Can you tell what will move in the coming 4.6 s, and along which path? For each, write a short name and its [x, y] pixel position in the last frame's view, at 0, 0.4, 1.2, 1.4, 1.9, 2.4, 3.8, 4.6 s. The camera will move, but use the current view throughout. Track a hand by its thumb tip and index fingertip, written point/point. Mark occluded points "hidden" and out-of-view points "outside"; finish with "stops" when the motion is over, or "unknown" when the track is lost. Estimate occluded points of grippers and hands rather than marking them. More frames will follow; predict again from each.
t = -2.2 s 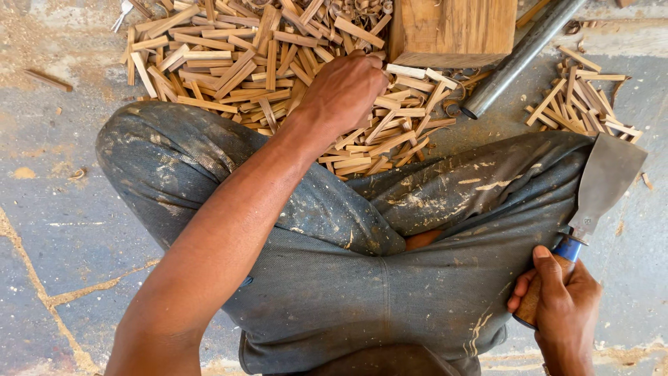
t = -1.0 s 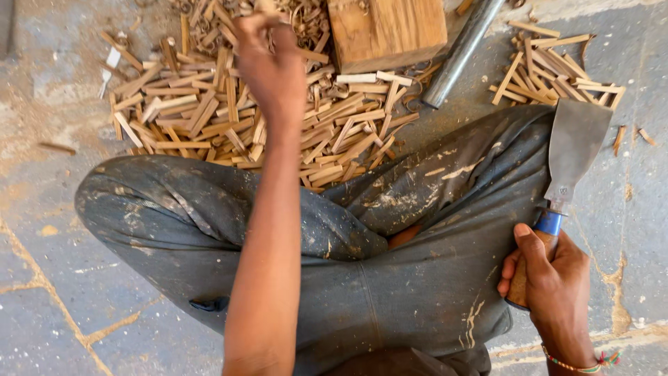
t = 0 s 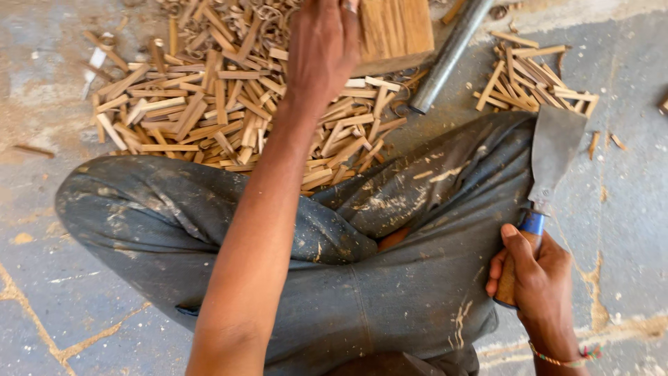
metal scraper with wooden handle and blue collar: [539, 203] [533, 200] [535, 203] [536, 201] [540, 203] [538, 206] [539, 206] [386, 167]
thin wooden stick: hidden hidden [331, 13] [338, 14] [333, 24] [333, 37] [335, 34] [340, 38]
left hand: [340, 8]/outside [338, 4]/outside [325, 25]/[323, 20] [332, 36]/[328, 23] [328, 38]/[324, 22] [331, 29]/[329, 28] [353, 63]/[334, 61] [353, 69]/[326, 42]
right hand: [507, 227]/[503, 246] [503, 225]/[500, 245] [506, 228]/[503, 248] [506, 227]/[503, 248] [510, 230]/[507, 251] [506, 230]/[504, 249] [508, 230]/[507, 249] [402, 200]/[379, 191]

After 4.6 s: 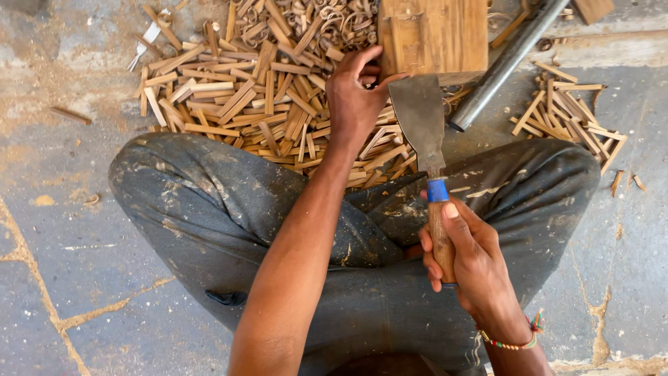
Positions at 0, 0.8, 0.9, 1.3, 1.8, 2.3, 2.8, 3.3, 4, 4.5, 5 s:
metal scraper with wooden handle and blue collar: [433, 172] [416, 162] [417, 161] [419, 161] [419, 160] [413, 145] [419, 130] [410, 167] [414, 138] [417, 127] [413, 111]
thin wooden stick: [396, 47] [392, 44] [393, 44] [392, 42] [394, 29] [394, 29] [394, 29] [394, 29] [394, 29] hidden hidden
left hand: [400, 77]/[378, 49] [391, 82]/[378, 48] [389, 80]/[377, 48] [390, 80]/[379, 47] [394, 156]/[394, 109] [407, 158]/[404, 107] [412, 141]/[412, 88] [404, 181]/[408, 134] [403, 152]/[415, 112] [409, 134]/[413, 100] [402, 121]/[413, 89]
right hand: [449, 205]/[421, 195] [432, 189]/[405, 190] [433, 189]/[406, 190] [433, 189]/[408, 189] [436, 188]/[409, 201] [424, 165]/[407, 196] [429, 152]/[410, 180] [426, 182]/[406, 213] [419, 158]/[408, 199] [427, 135]/[417, 169] [423, 123]/[411, 158]

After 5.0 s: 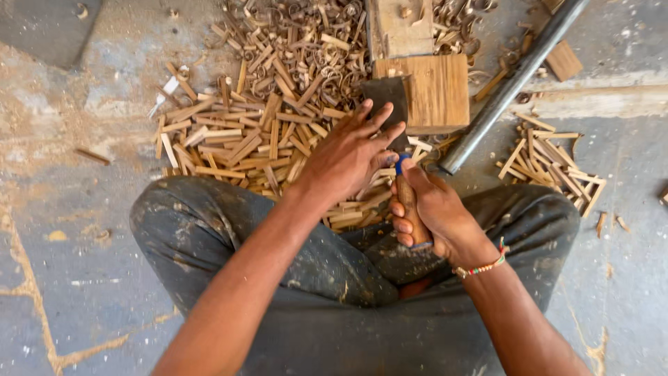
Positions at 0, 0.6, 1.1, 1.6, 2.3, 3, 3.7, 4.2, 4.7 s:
metal scraper with wooden handle and blue collar: [402, 155] [545, 229] [501, 231] [420, 219] [405, 208] [404, 209] [416, 201] [413, 214] [410, 205]
left hand: [393, 162]/[403, 134] [396, 136]/[390, 111] [397, 122]/[385, 122] [391, 124]/[375, 103] [383, 127]/[366, 96] [383, 128]/[364, 96] [360, 131]/[366, 105] [359, 134]/[367, 108] [375, 127]/[366, 107]
right hand: [411, 167]/[401, 197] [561, 246]/[517, 265] [510, 249]/[478, 262] [437, 237]/[412, 263] [420, 223]/[398, 251] [419, 222]/[398, 250] [431, 212]/[415, 243] [428, 228]/[409, 259] [426, 216]/[406, 248]

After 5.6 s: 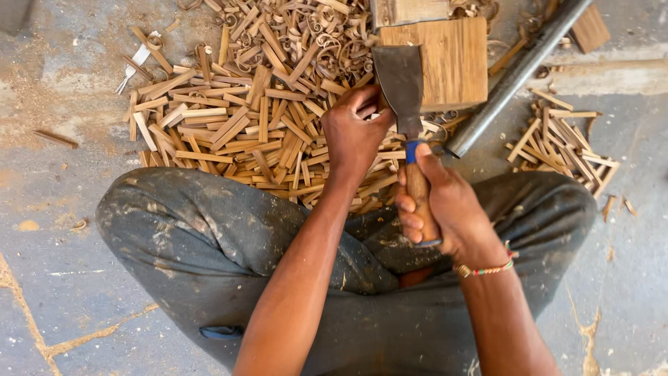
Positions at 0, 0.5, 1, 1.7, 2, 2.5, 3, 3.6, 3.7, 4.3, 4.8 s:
metal scraper with wooden handle and blue collar: [412, 139] [455, 198] [423, 207] [424, 199] [427, 192] [430, 153] [589, 277] [579, 265] [579, 266] [565, 263] [565, 263]
thin wooden stick: [406, 77] [407, 77] [406, 75] [408, 68] [408, 68] [412, 63] [417, 58] [420, 68] [417, 70] [403, 57] [412, 60]
left hand: [392, 104]/[381, 84] [402, 109]/[381, 84] [361, 113]/[377, 87] [396, 199]/[409, 153] [403, 220]/[411, 170] [405, 183]/[415, 126] [416, 74]/[403, 60] [404, 85]/[410, 68] [401, 86]/[409, 67] [400, 60]/[399, 57] [411, 63]/[402, 58]
right hand: [421, 141]/[401, 177] [475, 212]/[446, 243] [442, 219]/[418, 253] [440, 210]/[418, 245] [441, 202]/[418, 240] [447, 158]/[421, 191] [593, 296]/[547, 300] [586, 284]/[541, 289] [587, 285]/[541, 289] [569, 280]/[531, 291] [570, 281]/[532, 291]

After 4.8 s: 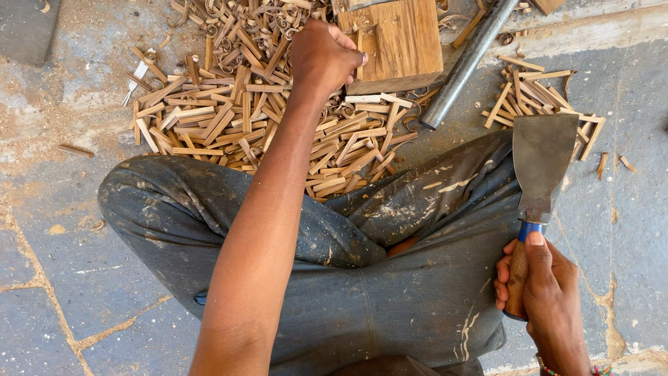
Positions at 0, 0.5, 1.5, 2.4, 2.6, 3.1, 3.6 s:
thin wooden stick: [360, 54] [351, 53] [346, 63] [366, 103] [368, 102] [361, 93] [359, 89]
left hand: [360, 57]/[352, 55] [361, 58]/[349, 57] [346, 56]/[341, 60] [363, 117]/[375, 102] [361, 114]/[372, 91] [349, 102]/[353, 63] [348, 98]/[352, 66]

